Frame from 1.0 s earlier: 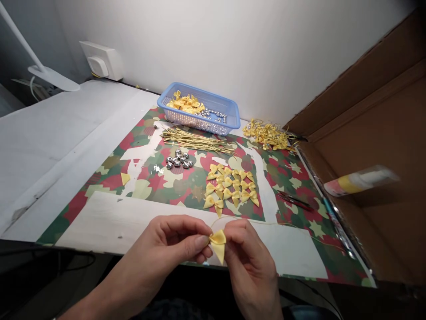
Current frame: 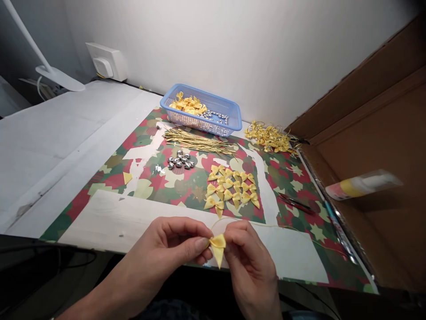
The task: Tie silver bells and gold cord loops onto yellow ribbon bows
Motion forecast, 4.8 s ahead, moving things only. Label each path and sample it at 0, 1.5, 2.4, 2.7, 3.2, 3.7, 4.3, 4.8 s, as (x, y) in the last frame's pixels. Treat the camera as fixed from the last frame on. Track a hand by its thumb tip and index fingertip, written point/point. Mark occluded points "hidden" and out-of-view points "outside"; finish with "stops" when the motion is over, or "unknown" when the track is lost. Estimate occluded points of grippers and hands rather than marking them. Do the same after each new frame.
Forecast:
yellow ribbon bow: (216, 245) (222, 256) (218, 255) (216, 254) (217, 261) (214, 243) (214, 248) (217, 245)
needle with yellow thread: (220, 220) (217, 222) (217, 222) (216, 222) (216, 223) (219, 223) (225, 231) (229, 256)
left hand: (214, 238)/(215, 241) (219, 252)/(226, 259) (218, 249)/(222, 257) (215, 248)/(220, 258) (216, 255)/(221, 260) (213, 244)/(214, 241) (193, 251)/(205, 265) (189, 275)/(218, 271)
right hand: (227, 237)/(221, 251) (220, 245)/(216, 246) (223, 249)/(216, 255) (224, 248)/(212, 252) (221, 247)/(215, 260) (228, 244)/(225, 222) (233, 258)/(226, 266) (231, 259)/(229, 260)

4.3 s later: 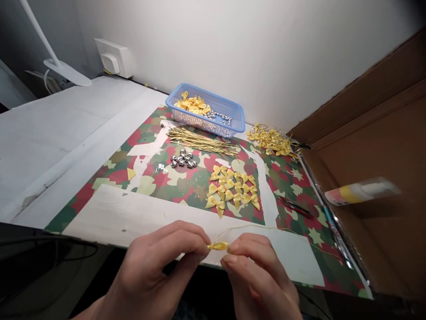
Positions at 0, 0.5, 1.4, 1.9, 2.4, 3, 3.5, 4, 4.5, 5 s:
yellow ribbon bow: (216, 246) (222, 242) (217, 234) (185, 191) (236, 255) (237, 256) (218, 235) (208, 212) (205, 210) (211, 212)
needle with yellow thread: (228, 230) (231, 254) (209, 241) (216, 252) (221, 260) (221, 259) (226, 256) (211, 237) (203, 236) (206, 236)
left hand: (195, 248)/(208, 262) (192, 270)/(220, 267) (209, 232)/(205, 238) (180, 193)/(176, 194) (210, 235)/(208, 220) (223, 241)/(221, 238) (205, 226)/(204, 219) (196, 208)/(195, 207) (191, 201)/(194, 207) (179, 166)/(183, 172)
right hand: (234, 257)/(228, 263) (232, 257)/(231, 257) (216, 247)/(205, 242) unknown

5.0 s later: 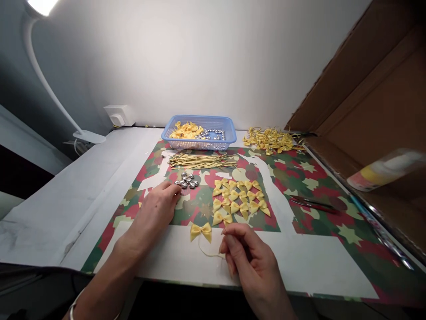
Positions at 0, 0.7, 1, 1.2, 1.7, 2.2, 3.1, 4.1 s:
needle with yellow thread: (213, 255) (211, 246) (212, 248) (212, 249) (217, 254) (218, 258) (215, 265) (212, 261)
silver bell: (179, 184) (204, 252) (204, 255) (205, 257) (210, 263) (210, 266) (201, 256) (206, 254)
left hand: (181, 190)/(186, 195) (206, 252)/(201, 223) (206, 257)/(204, 228) (208, 258)/(206, 230) (212, 260)/(211, 237) (216, 267)/(218, 260) (209, 258)/(209, 256) (193, 259)/(209, 258)
right hand: (228, 233)/(219, 238) (224, 255)/(209, 250) (225, 256)/(210, 253) (226, 255)/(211, 256) (225, 255)/(215, 260) (231, 261)/(219, 272) (229, 275)/(215, 278) (224, 270)/(211, 275)

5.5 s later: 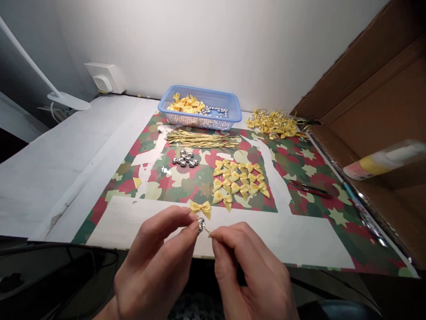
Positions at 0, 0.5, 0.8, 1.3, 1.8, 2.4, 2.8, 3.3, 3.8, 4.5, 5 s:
needle with yellow thread: (208, 232) (226, 206) (229, 207) (228, 210) (214, 228) (209, 231) (210, 229) (211, 229) (221, 217) (223, 208) (223, 208)
silver bell: (200, 224) (155, 166) (149, 163) (139, 158) stops
silver bell: hidden hidden hidden (181, 166) (198, 218) (200, 221) (201, 221) (201, 223) (176, 181) hidden hidden
silver bell: hidden hidden hidden hidden hidden hidden hidden hidden hidden (183, 159) (195, 170)
left hand: (186, 234)/(204, 229) (156, 164)/(158, 168) (161, 156)/(163, 153) (181, 169)/(186, 173) (202, 213)/(199, 213) (209, 220)/(200, 216) (204, 224)/(200, 216) (201, 224)/(202, 215) (178, 185)/(177, 182) (184, 158)/(189, 162) (200, 165)/(194, 167)
right hand: (222, 242)/(209, 244) (234, 213)/(227, 214) (237, 212)/(230, 212) (237, 217)/(230, 219) (228, 235)/(218, 245) (222, 239)/(212, 247) (224, 237)/(213, 245) (226, 237)/(211, 243) (231, 224)/(222, 226) (232, 215)/(227, 215) (231, 215)/(226, 215)

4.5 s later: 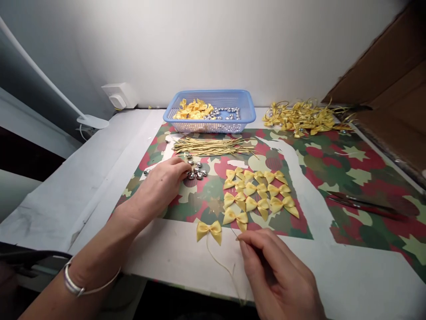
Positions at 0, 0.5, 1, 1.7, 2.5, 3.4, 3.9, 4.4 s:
needle with yellow thread: (235, 235) (234, 235) (223, 246) (228, 269) (221, 270) (231, 271) (248, 261) (215, 292)
silver bell: (189, 172) (192, 197) (210, 231) (221, 264) (223, 260) (216, 253) (210, 251) (206, 279)
left hand: (190, 171)/(197, 174) (196, 192)/(191, 192) (212, 232)/(208, 226) (214, 263)/(226, 266) (211, 255)/(233, 269) (211, 251)/(223, 258) (208, 252)/(214, 249) (210, 278)/(202, 261)
right hand: (246, 245)/(239, 247) (246, 244)/(238, 245) (236, 254)/(223, 260) (232, 266)/(221, 255) (226, 236)/(219, 249) (246, 259)/(248, 271) (274, 264)/(264, 274) (229, 297)/(221, 302)

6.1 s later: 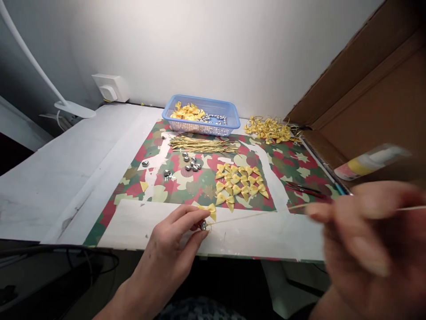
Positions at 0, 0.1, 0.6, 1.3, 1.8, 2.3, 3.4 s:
yellow ribbon bow: (208, 210) (208, 210) (208, 224) (216, 220) (220, 217) (214, 215) (216, 217)
silver bell: (203, 226) (203, 226) (205, 223) (215, 229) (217, 222) stops
left hand: (200, 227)/(213, 215) (201, 228)/(211, 219) (203, 223)/(207, 223) (208, 214)/(213, 222) (209, 216)/(219, 218) (207, 215)/(213, 215) (209, 218)/(214, 214)

